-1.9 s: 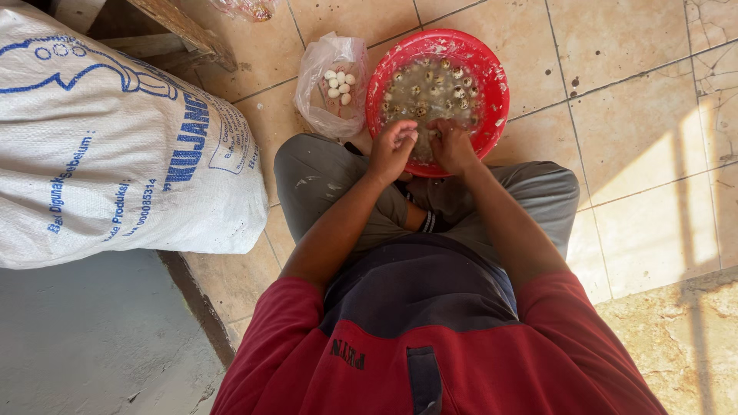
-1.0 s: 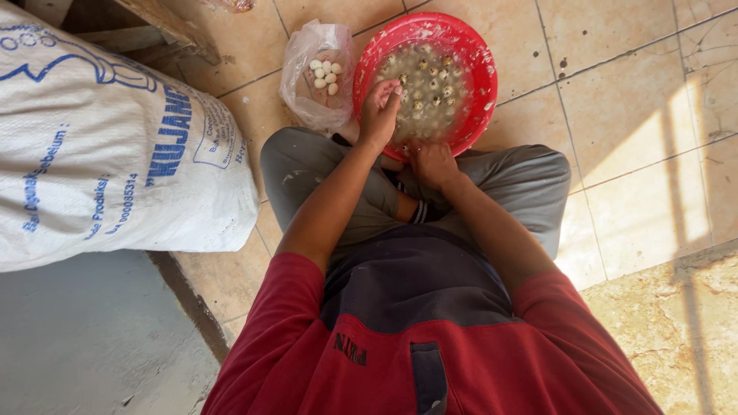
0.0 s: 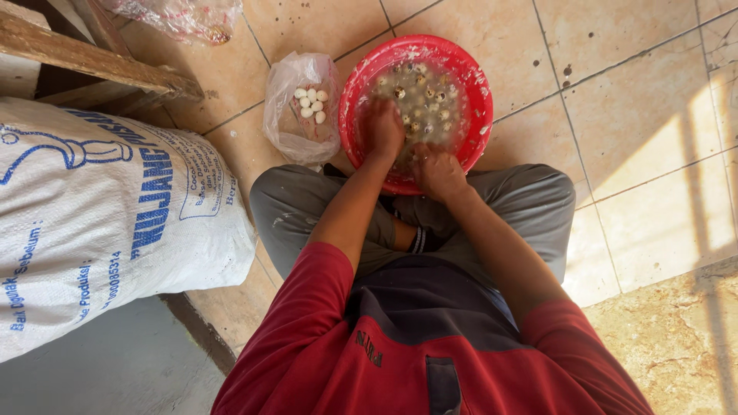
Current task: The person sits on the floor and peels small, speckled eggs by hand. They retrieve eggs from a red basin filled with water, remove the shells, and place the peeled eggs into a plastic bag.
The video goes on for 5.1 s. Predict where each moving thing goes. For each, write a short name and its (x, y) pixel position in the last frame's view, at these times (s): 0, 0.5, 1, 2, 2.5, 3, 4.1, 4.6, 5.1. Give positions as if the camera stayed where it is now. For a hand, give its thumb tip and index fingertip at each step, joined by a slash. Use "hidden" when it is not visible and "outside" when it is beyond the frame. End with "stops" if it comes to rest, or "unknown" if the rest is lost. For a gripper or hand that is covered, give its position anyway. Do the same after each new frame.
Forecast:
left hand: (396, 114)/(392, 109) (404, 148)/(410, 127) (413, 123)/(415, 114) (399, 128)/(400, 118) (416, 131)/(419, 116) (420, 138)/(421, 122) (419, 145)/(424, 127) (415, 139)/(425, 123) (420, 141)/(428, 129)
right hand: (414, 161)/(415, 151) (417, 150)/(422, 140) (416, 162)/(418, 148) (413, 169)/(410, 160) (426, 129)/(423, 125) (427, 133)/(432, 126) (429, 136)/(426, 131) (436, 127)/(436, 120) (433, 133)/(436, 127)

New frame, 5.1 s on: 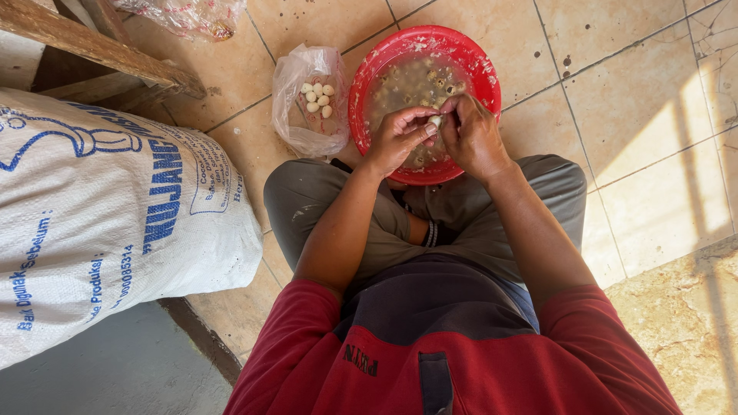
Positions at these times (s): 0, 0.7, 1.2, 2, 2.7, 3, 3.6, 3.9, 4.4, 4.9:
left hand: (433, 126)/(440, 113) (432, 130)/(434, 109) (434, 132)/(438, 112) (427, 119)/(435, 109) (433, 133)/(426, 117) (434, 133)/(428, 118) (422, 116)/(431, 101) (428, 122)/(430, 114) (428, 121)/(437, 107) (431, 122)/(439, 105)

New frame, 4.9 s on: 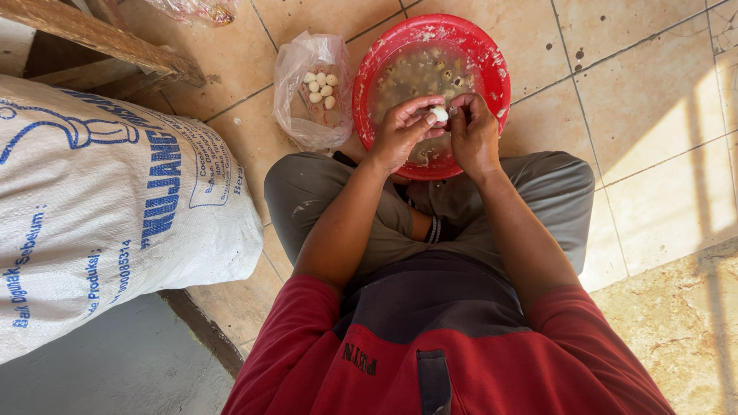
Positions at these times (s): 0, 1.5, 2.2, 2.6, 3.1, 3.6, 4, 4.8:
small speckled quail egg: (438, 114) (435, 117) (439, 131) (429, 143) (439, 157) (438, 162) (444, 157) (429, 126)
left hand: (433, 117)/(441, 100) (440, 127)/(438, 105) (437, 140)/(445, 118) (441, 150)/(434, 134) (444, 160)/(438, 145) (441, 163)/(436, 152) (446, 165)/(446, 146) (426, 133)/(432, 121)
right hand: (457, 108)/(456, 104) (448, 116)/(443, 110) (453, 127)/(454, 122) (464, 138)/(460, 128) (453, 159)/(444, 152) (454, 164)/(446, 157) (459, 154)/(451, 152) (443, 121)/(436, 117)

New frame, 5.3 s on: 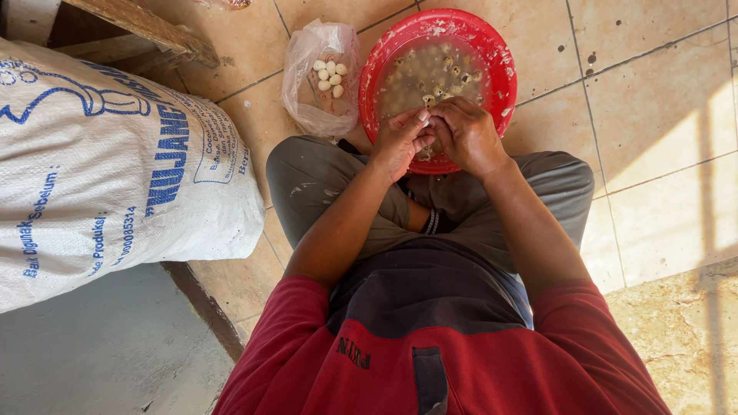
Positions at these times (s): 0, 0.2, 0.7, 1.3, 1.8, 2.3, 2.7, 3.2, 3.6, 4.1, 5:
small speckled quail egg: (424, 116) (427, 118) (430, 120) (406, 136) hidden hidden hidden hidden hidden hidden hidden
left hand: (422, 114)/(432, 111) (423, 122)/(432, 109) (424, 122)/(436, 109) (412, 115)/(424, 114) (315, 62)/(321, 66) (407, 95)/(402, 86) (425, 135)/(424, 125) (409, 132)/(411, 123) (410, 130)/(412, 124) (409, 120)/(412, 114) (430, 119)/(433, 101)
right hand: (433, 120)/(432, 113) (437, 119)/(436, 111) (444, 115)/(445, 108) (450, 106)/(446, 108) (470, 84)/(465, 66) (445, 125)/(446, 104) (419, 172)/(423, 163) (424, 173)/(421, 157) (418, 177)/(413, 160) (419, 172)/(409, 160) (442, 113)/(440, 110)

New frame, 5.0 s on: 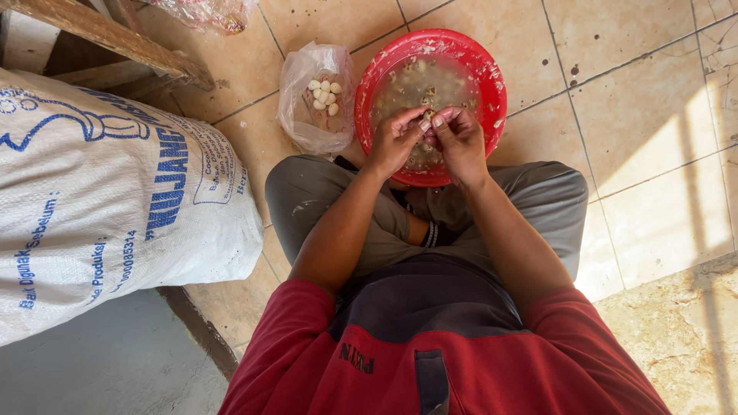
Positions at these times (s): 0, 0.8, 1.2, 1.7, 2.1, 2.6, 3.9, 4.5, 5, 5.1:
small speckled quail egg: (428, 118) (440, 117) (435, 115) (435, 120) (437, 116) (437, 123) stops
left hand: (427, 124)/(429, 107) (431, 119)/(439, 105) (428, 117)/(436, 103) (436, 127)/(432, 113) (428, 120)/(434, 107) (438, 133)/(433, 116) (439, 135)/(443, 119) (438, 132)/(437, 113) (439, 135)/(442, 119) (440, 135)/(443, 119)
right hand: (438, 117)/(436, 114) (453, 122)/(455, 115) (462, 110)/(460, 106) (448, 120)/(449, 114) (460, 112)/(455, 106) (448, 121)/(449, 114) (452, 120)/(451, 113) (458, 118)/(457, 112) (453, 124)/(449, 114) (452, 123)/(449, 116)

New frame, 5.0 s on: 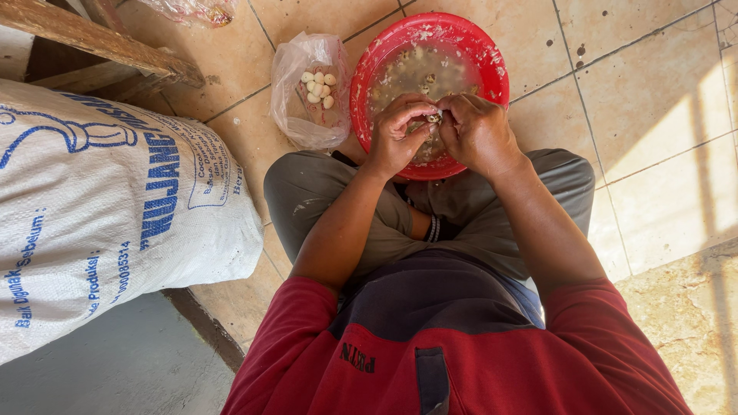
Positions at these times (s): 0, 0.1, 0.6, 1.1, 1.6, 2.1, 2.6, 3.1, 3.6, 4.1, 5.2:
small speckled quail egg: (434, 118) (434, 118) (434, 107) (432, 111) (434, 120) (438, 121) (432, 119) (425, 108) (428, 113) (434, 113) (422, 106)
left hand: (432, 127)/(435, 110) (434, 127)/(436, 110) (427, 115)/(432, 90) (433, 123)/(436, 94) (439, 132)/(436, 110) (438, 131)/(442, 109) (428, 118)/(437, 106) (419, 108)/(416, 100) (426, 117)/(421, 106) (422, 109)/(432, 100) (413, 99)/(419, 96)
right hand: (445, 115)/(441, 106) (445, 115)/(441, 107) (450, 113)/(449, 110) (460, 110)/(456, 99) (446, 118)/(443, 112) (454, 114)/(452, 108) (454, 109)/(454, 104) (433, 113)/(437, 104) (440, 109)/(440, 101) (449, 108)/(449, 101) (431, 113)/(431, 102)

